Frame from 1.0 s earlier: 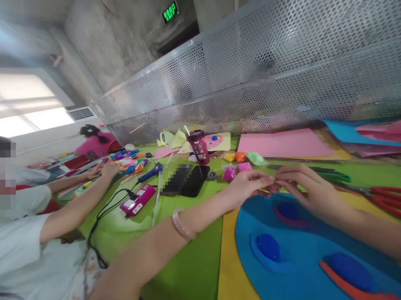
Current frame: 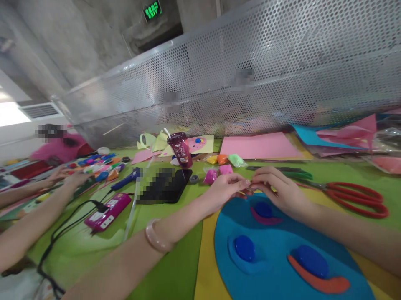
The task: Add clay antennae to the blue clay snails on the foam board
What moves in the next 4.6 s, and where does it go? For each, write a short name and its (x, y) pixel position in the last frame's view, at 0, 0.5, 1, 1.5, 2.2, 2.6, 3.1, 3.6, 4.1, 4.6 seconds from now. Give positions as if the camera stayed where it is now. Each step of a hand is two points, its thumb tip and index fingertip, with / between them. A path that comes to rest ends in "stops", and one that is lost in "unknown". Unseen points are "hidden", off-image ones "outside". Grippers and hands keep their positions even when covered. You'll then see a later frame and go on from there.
small lump of light green clay: (248, 182) (247, 179) (249, 180) (251, 182) (253, 189) (251, 194) (252, 193) hidden hidden hidden
left hand: (228, 180)/(224, 185) (226, 177)/(224, 183) (226, 178)/(223, 182) (226, 178)/(222, 182) (225, 185)/(226, 194) (223, 184)/(225, 192) (223, 183)/(224, 190) (222, 188)/(222, 188) (224, 190)/(227, 190) (223, 188)/(226, 189)
right hand: (231, 182)/(227, 182) (232, 181)/(223, 180) (230, 183)/(222, 180) (230, 182)/(223, 182) (245, 188)/(247, 192) (247, 198)/(236, 197) (277, 212)/(238, 197) (290, 216)/(239, 198) (255, 205)/(236, 192) (258, 200)/(249, 205)

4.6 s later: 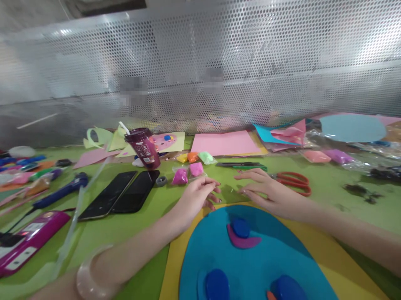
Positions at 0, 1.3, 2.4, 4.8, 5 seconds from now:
pink plastic sculpting tool: hidden (249, 173) (237, 170) (241, 179) (251, 176)
small lump of light green clay: hidden hidden hidden (163, 225) (196, 193)
left hand: (191, 183)/(193, 184) (196, 189)/(199, 192) (196, 191)/(201, 194) (165, 231)/(178, 214) (187, 202)/(197, 189)
right hand: (219, 191)/(213, 196) (238, 177)/(238, 181) (225, 185)/(210, 178) (217, 171)/(219, 178) (219, 174)/(218, 179)

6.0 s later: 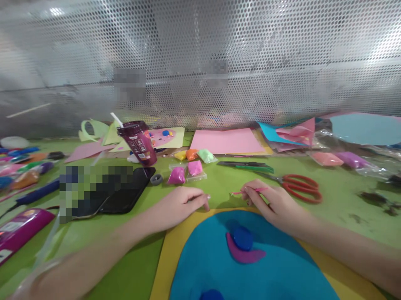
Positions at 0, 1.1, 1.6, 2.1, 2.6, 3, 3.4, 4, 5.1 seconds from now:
pink plastic sculpting tool: (248, 192) (252, 194) (255, 195) (262, 190) (251, 192) (251, 196) (249, 207) (245, 209) (243, 200)
small lump of light green clay: hidden hidden hidden hidden (191, 206) (191, 207) (194, 212) (200, 221) hidden
tiny light green clay strip: (231, 197) (231, 197) (231, 197) (233, 201) (235, 205) (232, 213) (229, 231) hidden (217, 206)
left hand: (183, 195)/(181, 212) (183, 199)/(183, 212) (183, 199)/(182, 211) (183, 200)/(182, 212) (186, 204)/(181, 211) (186, 210)/(181, 213) (194, 229)/(195, 214) (207, 230)/(208, 232) (196, 201)/(194, 210)
right hand: (222, 189)/(218, 197) (226, 190)/(221, 199) (228, 188)/(231, 202) (238, 178)/(239, 193) (229, 173)/(231, 187) (225, 177)/(229, 191) (226, 183)/(229, 203) (223, 186)/(225, 204) (227, 191)/(217, 203)

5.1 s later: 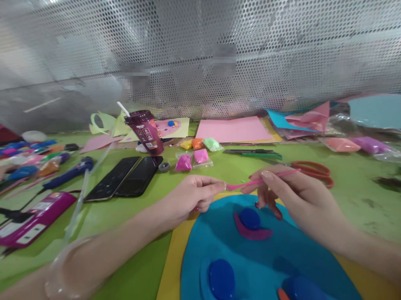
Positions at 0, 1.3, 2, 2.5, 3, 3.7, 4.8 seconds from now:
pink plastic sculpting tool: (252, 182) (247, 188) (256, 191) (257, 189) (263, 192) (259, 194) (251, 192)
tiny light green clay strip: (225, 187) hidden hidden hidden hidden hidden (221, 200)
left hand: (204, 185)/(201, 193) (191, 170)/(194, 180) (181, 208)/(181, 194) (161, 231)/(185, 206) unknown
right hand: (235, 173)/(225, 186) (227, 174)/(221, 190) (221, 192)/(208, 196) (226, 188)/(216, 197) (226, 189)/(214, 197) (227, 190)/(215, 199) (224, 187)/(214, 196)

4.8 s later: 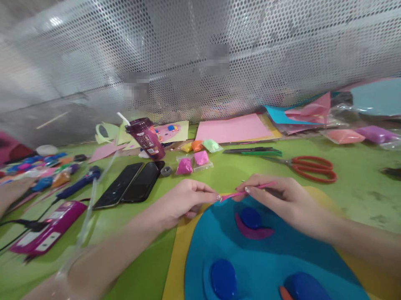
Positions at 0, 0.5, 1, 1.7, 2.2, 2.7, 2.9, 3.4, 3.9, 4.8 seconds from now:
pink plastic sculpting tool: (248, 190) (243, 185) (243, 180) (248, 189) (248, 188) (245, 190) (246, 191) (246, 193) (247, 193) (252, 182)
tiny light green clay strip: (221, 199) (220, 194) (222, 187) (236, 202) (235, 203) hidden hidden hidden hidden hidden
left hand: (196, 197)/(191, 200) (194, 191)/(188, 196) (189, 184)/(197, 187) (199, 210)/(207, 208) (200, 213)/(210, 206) (201, 214)/(214, 207) (202, 214)/(213, 208) (201, 217)/(214, 210) (201, 217)/(213, 208) (192, 216)/(212, 211)
right hand: (221, 187)/(213, 196) (217, 178)/(214, 190) (220, 175)/(217, 181) (228, 176)/(227, 185) (230, 174)/(229, 184) (226, 175)/(225, 185) (226, 176)/(225, 186) (225, 178)/(224, 188) (225, 177)/(226, 188) (231, 168)/(232, 174)

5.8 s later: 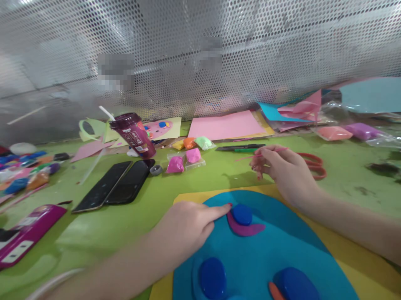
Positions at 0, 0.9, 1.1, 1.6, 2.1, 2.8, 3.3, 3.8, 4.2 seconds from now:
left hand: (182, 215)/(205, 206) (195, 189)/(209, 180) (192, 186)/(207, 176) (194, 188)/(207, 181) (197, 187)/(208, 182) (189, 202)/(195, 199) (192, 211)/(199, 207) (194, 211)/(201, 207) (189, 212)/(200, 205)

